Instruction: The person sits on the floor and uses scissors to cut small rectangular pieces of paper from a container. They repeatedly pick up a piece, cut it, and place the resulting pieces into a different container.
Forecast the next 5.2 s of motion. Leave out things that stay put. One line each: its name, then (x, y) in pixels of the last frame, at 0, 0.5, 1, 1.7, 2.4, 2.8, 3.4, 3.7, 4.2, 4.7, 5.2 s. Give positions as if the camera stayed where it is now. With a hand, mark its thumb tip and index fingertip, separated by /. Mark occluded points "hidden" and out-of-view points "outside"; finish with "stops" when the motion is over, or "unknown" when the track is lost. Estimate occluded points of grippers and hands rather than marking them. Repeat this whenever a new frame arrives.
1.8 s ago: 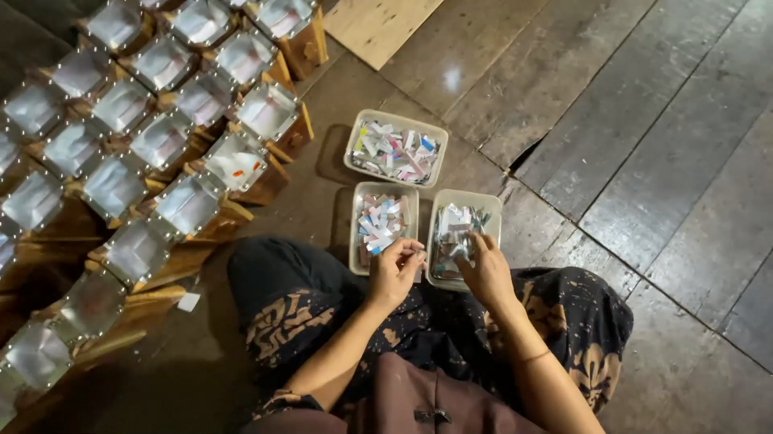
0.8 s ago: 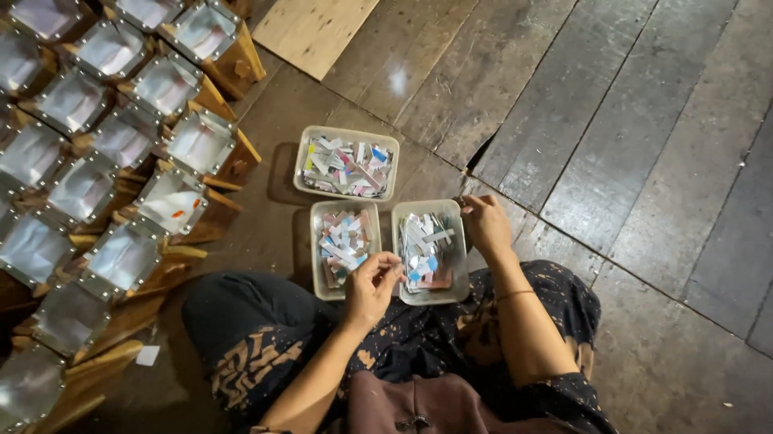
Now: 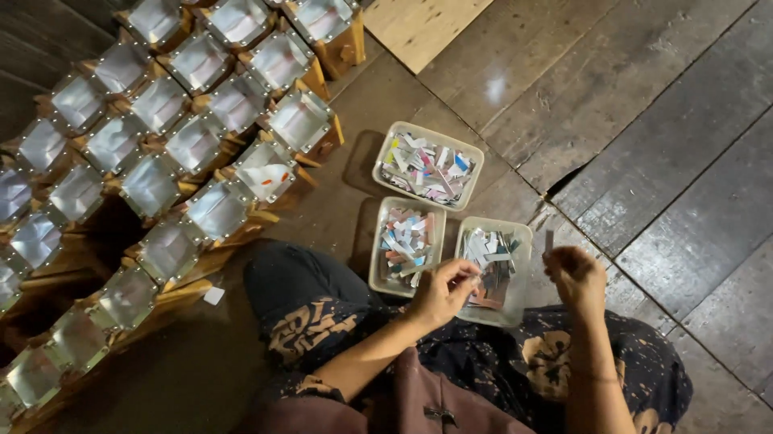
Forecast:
small white glue bottle with orange label: (279, 182) (279, 182) (279, 182) (266, 169) (272, 162) (283, 184) (374, 188) (472, 204) (468, 235) (483, 238) (482, 239)
small grey paper strip: (470, 278) (449, 284) hidden hidden hidden hidden hidden hidden hidden hidden hidden
small dark paper strip: (548, 241) (502, 266) hidden hidden hidden hidden hidden hidden hidden hidden hidden
left hand: (476, 278)/(479, 274) (453, 282)/(458, 277) (414, 273)/(418, 278) (416, 241)/(416, 240) (419, 248)/(414, 243) (427, 252)/(427, 244) (408, 242)/(412, 233) (419, 258)/(422, 242) (425, 258)/(430, 247) (433, 261)/(427, 238) (432, 255)/(427, 237)
right hand: (548, 259)/(549, 255) (507, 277)/(503, 264) (329, 203)/(333, 195) (276, 179)/(271, 158) (273, 173)/(283, 159) (280, 195)/(288, 173) (371, 198)/(382, 176) (462, 212)/(480, 202) (461, 240)/(479, 229) (477, 244)/(496, 237) (473, 247)/(491, 239)

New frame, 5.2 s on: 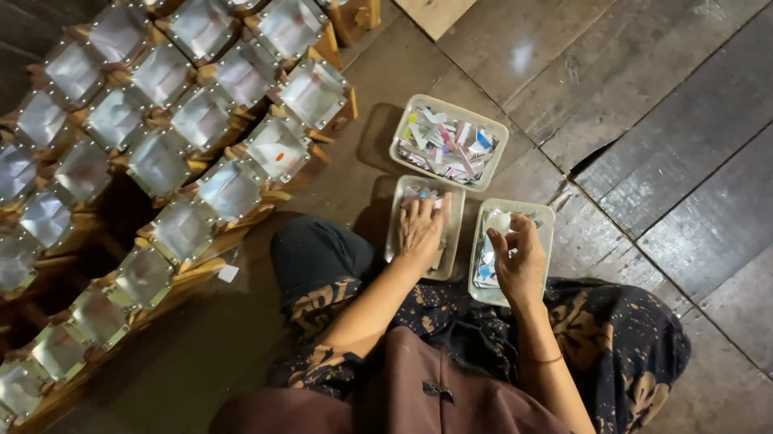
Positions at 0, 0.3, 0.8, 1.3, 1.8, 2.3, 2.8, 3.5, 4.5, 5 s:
metal scissors with dark handles: hidden hidden hidden hidden hidden hidden hidden hidden (699, 341) (700, 325)
small white glue bottle with orange label: (499, 222) (498, 220) (508, 221) (526, 224) (505, 224) (503, 224) (506, 227) (503, 227) (452, 228) (329, 92)
wooden leg with square metal top: (315, 94) (315, 94) (315, 94) (315, 94) (316, 97) (325, 94) (356, 112) (353, 106) (342, 94) (342, 94)
blue and white paper strip: hidden hidden (443, 236) (489, 248) hidden hidden hidden hidden hidden hidden
left hand: (445, 236)/(441, 218) (437, 242)/(434, 220) (445, 230)/(441, 223) (480, 252)/(487, 246) (327, 134)/(301, 108) (338, 125)/(333, 125) (367, 150)/(327, 91) (357, 138)/(324, 93) (466, 241)/(464, 221) (337, 104)/(329, 83)
right hand: (490, 230)/(509, 221) (491, 228)/(510, 220) (503, 228)/(519, 221) (515, 231)/(534, 226) (495, 233)/(512, 230) (494, 233)/(512, 228) (497, 234)/(514, 230) (494, 236)/(511, 231) (475, 250)/(484, 229) (676, 318)/(695, 327)

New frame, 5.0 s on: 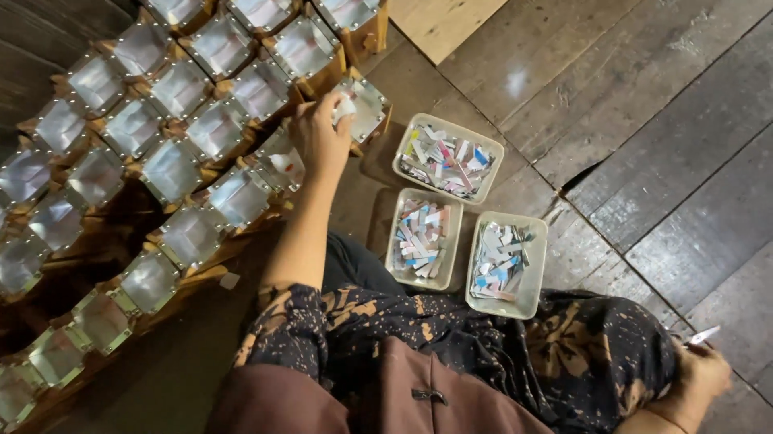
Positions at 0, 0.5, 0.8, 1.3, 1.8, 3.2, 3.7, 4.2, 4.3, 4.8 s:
metal scissors with dark handles: (693, 340) (680, 338) (691, 344) (604, 294) (562, 299) (546, 306) (536, 304) (539, 304) (539, 301) (557, 309)
small pale paper strip: hidden hidden hidden hidden (513, 252) (501, 276) (499, 277) (501, 277) (500, 275) (490, 271)
left hand: (350, 120)/(344, 100) (348, 125)/(333, 97) (344, 132)/(332, 100) (482, 250)/(490, 249) (510, 260)/(518, 253) (503, 278)/(502, 268) (503, 280)/(502, 272) (506, 280)/(505, 274) (506, 280)/(504, 273) (499, 278)/(501, 250)
right hand: (670, 334)/(689, 343) (682, 358)/(694, 353) (685, 341)/(696, 351) (594, 302)/(586, 301) (521, 298)/(537, 282) (497, 312)/(515, 281) (494, 309)/(512, 282) (494, 310)/(511, 283) (495, 310)/(510, 282) (505, 311)/(518, 285)

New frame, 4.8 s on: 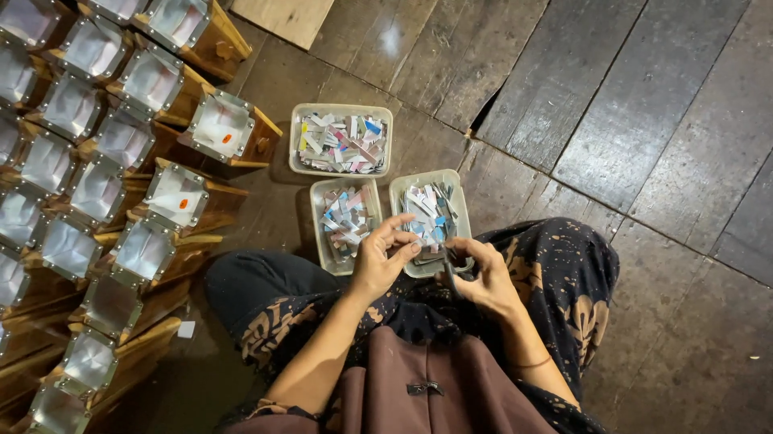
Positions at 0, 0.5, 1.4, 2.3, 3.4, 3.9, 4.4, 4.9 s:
metal scissors with dark handles: (448, 263) (433, 267) (432, 265) (453, 249) (463, 246) (459, 246) (446, 258) (434, 269)
small pale paper strip: (409, 241) (412, 255) (410, 252) (426, 256) (415, 249) (424, 244) (429, 252) (420, 254)
left hand: (420, 245)/(414, 217) (416, 262)/(415, 219) (417, 262)/(420, 219) (435, 262)/(429, 250) (421, 240)/(403, 232) (425, 237)/(422, 237) (431, 249)/(430, 250) (419, 250)/(421, 248)
right hand: (436, 275)/(442, 245) (433, 289)/(433, 258) (435, 289)/(432, 258) (435, 269)/(448, 242) (438, 254)/(458, 236) (435, 254)/(453, 238) (426, 271)/(443, 244) (421, 287)/(434, 258)

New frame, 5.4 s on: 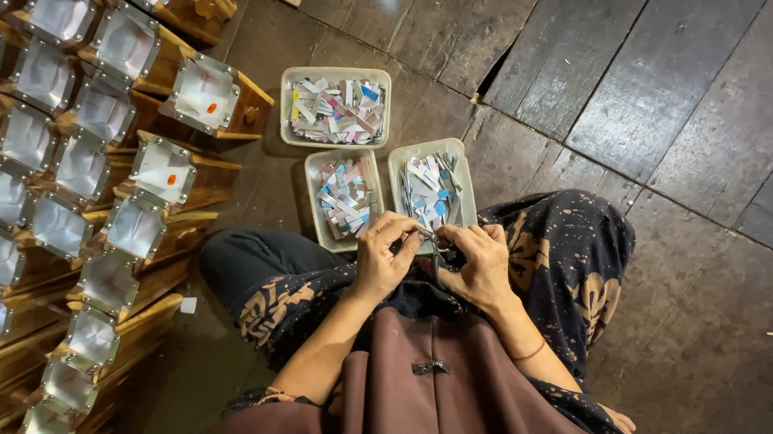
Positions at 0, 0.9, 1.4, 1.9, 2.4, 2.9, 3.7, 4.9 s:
metal scissors with dark handles: (435, 247) (434, 248) (453, 235) (437, 244) (438, 247) (438, 247) (485, 226) (443, 240)
small pale paper strip: (422, 233) (420, 233) (416, 228) (405, 233) (402, 234) (406, 236) (384, 216) hidden
left hand: (419, 229)/(422, 228) (420, 229)/(417, 231) (420, 229)/(414, 207) (421, 238)/(411, 203) (420, 237)/(404, 229) (419, 241)/(399, 240) (388, 217)/(386, 214) (422, 225)/(423, 214)
right hand: (428, 262)/(438, 235) (425, 262)/(436, 240) (439, 256)/(445, 235) (428, 275)/(438, 239) (433, 267)/(441, 241) (434, 268)/(441, 240) (463, 226)/(484, 205) (431, 258)/(446, 229)

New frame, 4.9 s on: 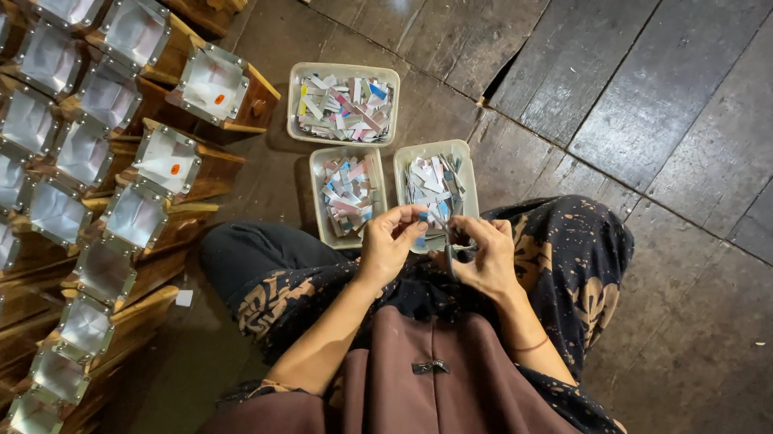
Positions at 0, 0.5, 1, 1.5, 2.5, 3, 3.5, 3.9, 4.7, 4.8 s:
paper strip with blue end: (428, 218) (433, 224) (433, 225) (432, 225) (414, 229) (414, 229) (404, 216) (404, 216) (428, 230) (428, 230)
left hand: (426, 222)/(428, 211) (433, 228)/(433, 217) (432, 228)/(432, 219) (432, 229)/(431, 221) (415, 239)/(422, 198) (417, 240)/(423, 198) (406, 219)/(398, 201) (408, 217)/(404, 207) (424, 235)/(420, 209) (424, 235)/(419, 210)

